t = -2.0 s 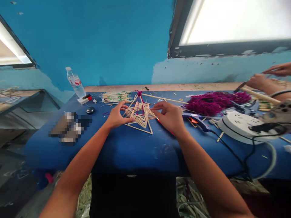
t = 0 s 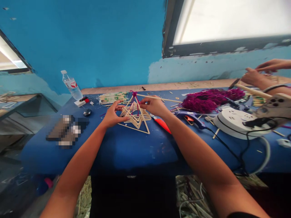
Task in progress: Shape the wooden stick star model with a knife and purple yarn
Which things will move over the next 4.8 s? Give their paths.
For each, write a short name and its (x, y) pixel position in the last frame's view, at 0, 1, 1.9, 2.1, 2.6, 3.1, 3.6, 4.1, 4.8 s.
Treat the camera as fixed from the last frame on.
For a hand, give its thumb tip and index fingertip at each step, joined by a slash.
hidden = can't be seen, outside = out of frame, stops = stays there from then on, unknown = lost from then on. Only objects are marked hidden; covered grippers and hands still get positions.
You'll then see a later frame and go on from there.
left hand: (130, 119)/(123, 102) (130, 119)/(123, 102) (129, 120)/(123, 102) (127, 117)/(122, 102) (118, 118)/(118, 116) (120, 127)/(122, 125) (119, 127)/(120, 126) (120, 131)/(121, 129) (117, 131)/(120, 129)
right hand: (139, 105)/(139, 106) (140, 120)/(135, 117) (141, 116)/(135, 118) (159, 122)/(152, 124) (145, 129)/(146, 131) (150, 122)/(149, 125) (132, 138)/(127, 135) (126, 137)/(124, 129) (128, 132)/(124, 130)

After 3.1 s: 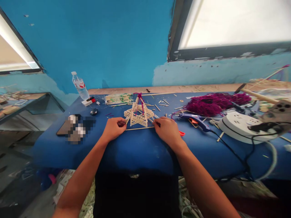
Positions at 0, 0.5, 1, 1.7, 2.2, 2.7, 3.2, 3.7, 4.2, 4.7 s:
left hand: (126, 126)/(127, 125) (125, 126)/(126, 126) (125, 130)/(127, 128) (123, 130)/(125, 128) (128, 127)/(127, 124) (135, 127)/(127, 123) (134, 126)/(128, 123) (134, 124)/(128, 119) (134, 125)/(129, 117) (135, 122)/(127, 113)
right hand: (155, 122)/(153, 125) (138, 136)/(133, 133) (132, 136)/(129, 128) (133, 132)/(129, 129) (136, 131)/(132, 131) (147, 131)/(146, 132) (149, 133)/(148, 135) (147, 124)/(144, 125) (141, 120)/(137, 117) (140, 121)/(137, 116)

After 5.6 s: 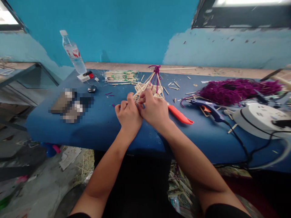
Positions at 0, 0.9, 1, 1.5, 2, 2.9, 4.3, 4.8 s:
wooden stick star model with purple yarn: (149, 90) (149, 89) (150, 89) (149, 95) (148, 94) (159, 59) hidden hidden
left hand: (136, 103)/(131, 93) (135, 104)/(133, 96) (135, 104)/(132, 95) (133, 110)/(129, 98) (132, 111)/(128, 99) (129, 104)/(127, 102) (129, 106)/(128, 105) (130, 106)/(129, 106)
right hand: (142, 103)/(140, 97) (141, 103)/(139, 99) (141, 103)/(139, 99) (177, 58)/(170, 56) (165, 70)/(163, 73) (180, 34)/(180, 37) unknown

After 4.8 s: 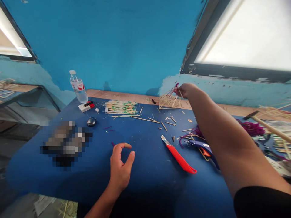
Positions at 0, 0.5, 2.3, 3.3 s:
red utility knife: (179, 157) (179, 157) (165, 123) (188, 133)
left hand: (131, 151)/(130, 148) (137, 148)/(135, 145) (115, 166)/(112, 155) (123, 111)/(127, 108)

